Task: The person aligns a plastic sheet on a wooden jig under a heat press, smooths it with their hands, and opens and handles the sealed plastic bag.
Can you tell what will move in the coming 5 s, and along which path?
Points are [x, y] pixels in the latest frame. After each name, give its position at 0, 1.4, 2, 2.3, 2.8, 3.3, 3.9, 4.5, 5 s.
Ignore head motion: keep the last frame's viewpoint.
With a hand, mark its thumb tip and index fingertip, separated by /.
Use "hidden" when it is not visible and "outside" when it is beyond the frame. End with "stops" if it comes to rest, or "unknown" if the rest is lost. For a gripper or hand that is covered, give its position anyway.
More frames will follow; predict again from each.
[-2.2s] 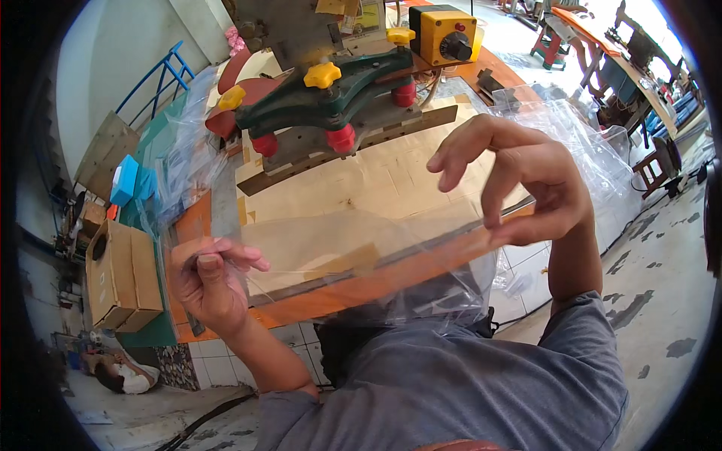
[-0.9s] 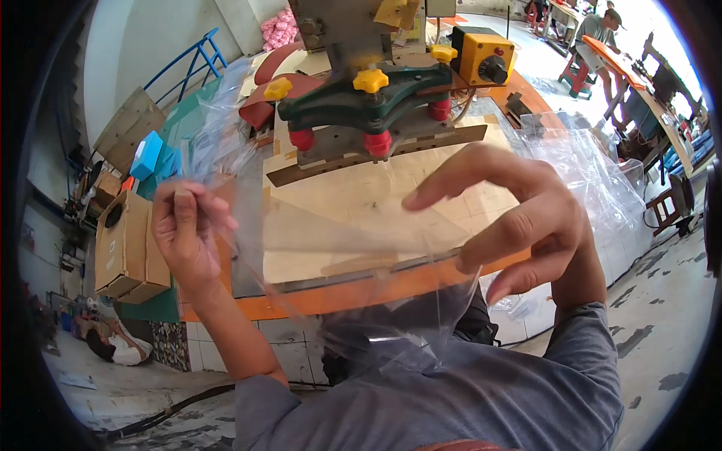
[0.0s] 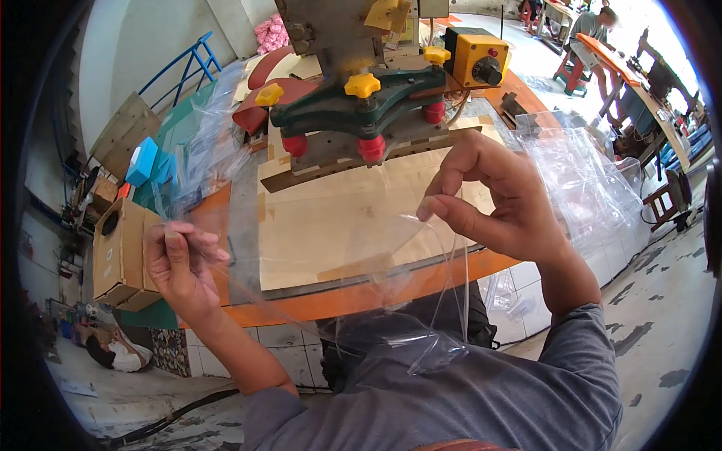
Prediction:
clear plastic bag: [352, 282] [361, 273] [370, 273] [369, 272] [367, 273] [372, 274] [374, 277] [403, 274] [408, 269]
left hand: [168, 234]/[180, 229] [229, 242]/[243, 242] [229, 248]/[243, 248] [228, 250]/[241, 249] [227, 249]/[242, 248] [229, 247]/[245, 249] [238, 245]/[257, 246] [280, 238]/[297, 246] [274, 232]/[292, 242]
right hand: [435, 205]/[458, 196] [461, 173]/[461, 171] [436, 209]/[449, 201] [455, 184]/[454, 191] [448, 195]/[454, 195] [447, 207]/[456, 203] [494, 172]/[486, 188] [518, 152]/[519, 174] [525, 173]/[520, 185]

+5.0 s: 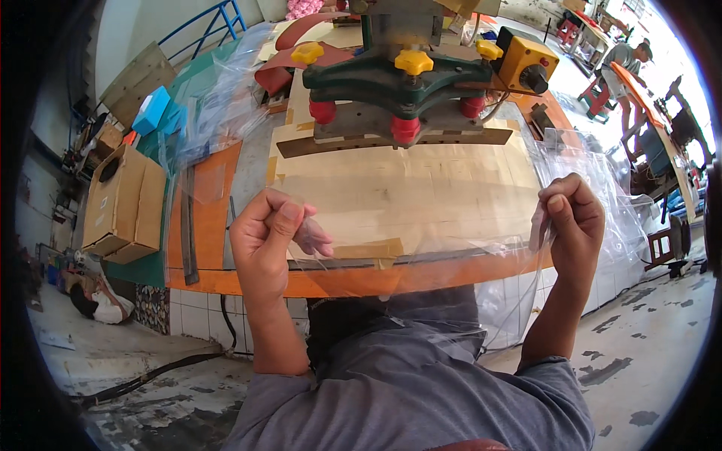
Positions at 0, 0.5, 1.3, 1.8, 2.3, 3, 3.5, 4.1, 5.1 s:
clear plastic bag: [429, 262] [438, 272] [447, 274] [455, 287] [419, 248] [421, 233] stops
left hand: [289, 200]/[305, 213] [306, 197]/[321, 211] [330, 214]/[338, 226] [348, 226]/[350, 239] [333, 197]/[328, 188] [347, 184]/[350, 175] stops
right hand: [557, 187]/[548, 198] [568, 188]/[560, 200] [582, 204]/[575, 212] [554, 221]/[553, 229] [471, 170]/[474, 172] [481, 171]/[484, 170] [478, 169]/[484, 164] [479, 170]/[479, 166] [480, 177]/[479, 174]

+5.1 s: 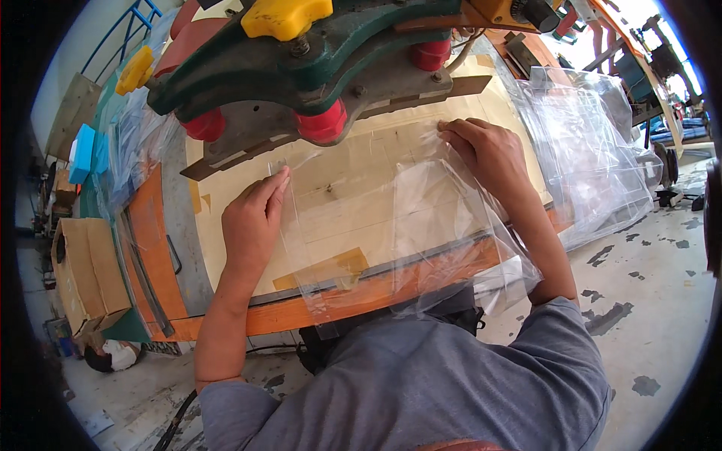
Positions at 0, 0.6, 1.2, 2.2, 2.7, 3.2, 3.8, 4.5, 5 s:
left hand: [283, 187]/[285, 171] [288, 187]/[285, 170] [290, 180]/[287, 167] [301, 200]/[283, 167] [300, 198]/[283, 166] stops

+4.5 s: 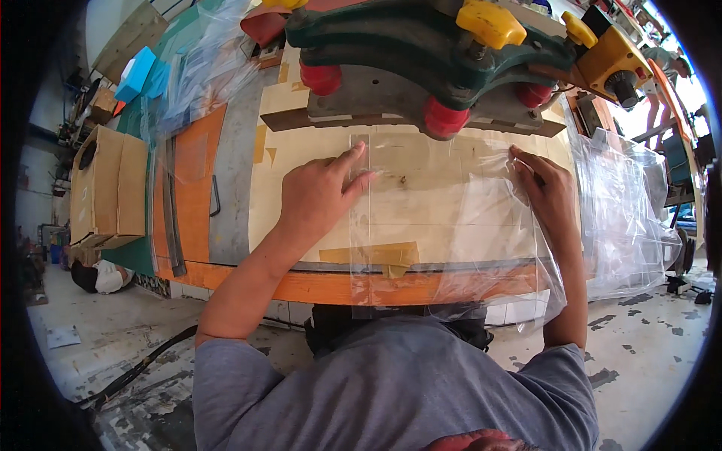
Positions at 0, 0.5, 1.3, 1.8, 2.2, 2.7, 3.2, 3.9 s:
left hand: [370, 179]/[360, 147] [368, 177]/[353, 149] [369, 175]/[349, 148] [365, 176]/[349, 146] [362, 178]/[349, 147] [360, 179]/[345, 154] [359, 178]/[348, 146] [358, 179]/[346, 153]

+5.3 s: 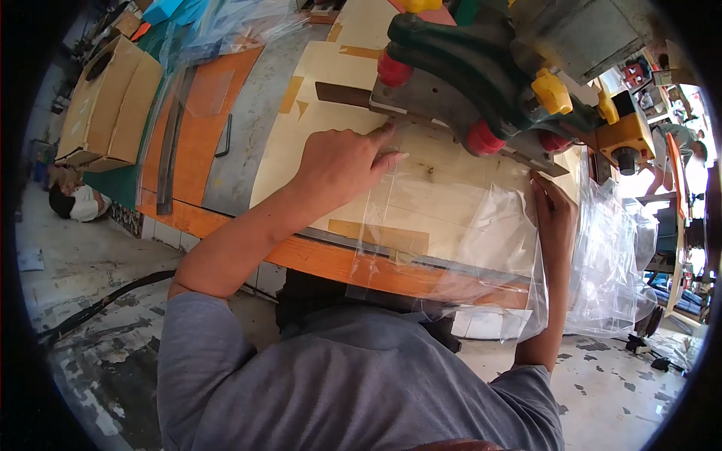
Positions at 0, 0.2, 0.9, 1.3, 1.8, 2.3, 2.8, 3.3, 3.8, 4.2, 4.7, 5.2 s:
left hand: [396, 160]/[389, 130] [396, 160]/[389, 129] [394, 162]/[387, 129] [393, 162]/[386, 129] [385, 163]/[381, 129] [386, 193]/[394, 168] [389, 193]/[394, 176] [383, 195]/[392, 170] [386, 196]/[389, 173] [380, 195]/[386, 173] stops
right hand: [538, 186]/[537, 173] [538, 186]/[536, 174] [537, 186]/[535, 173] [537, 186]/[535, 174] [538, 189]/[537, 177] [528, 197]/[526, 187] stops

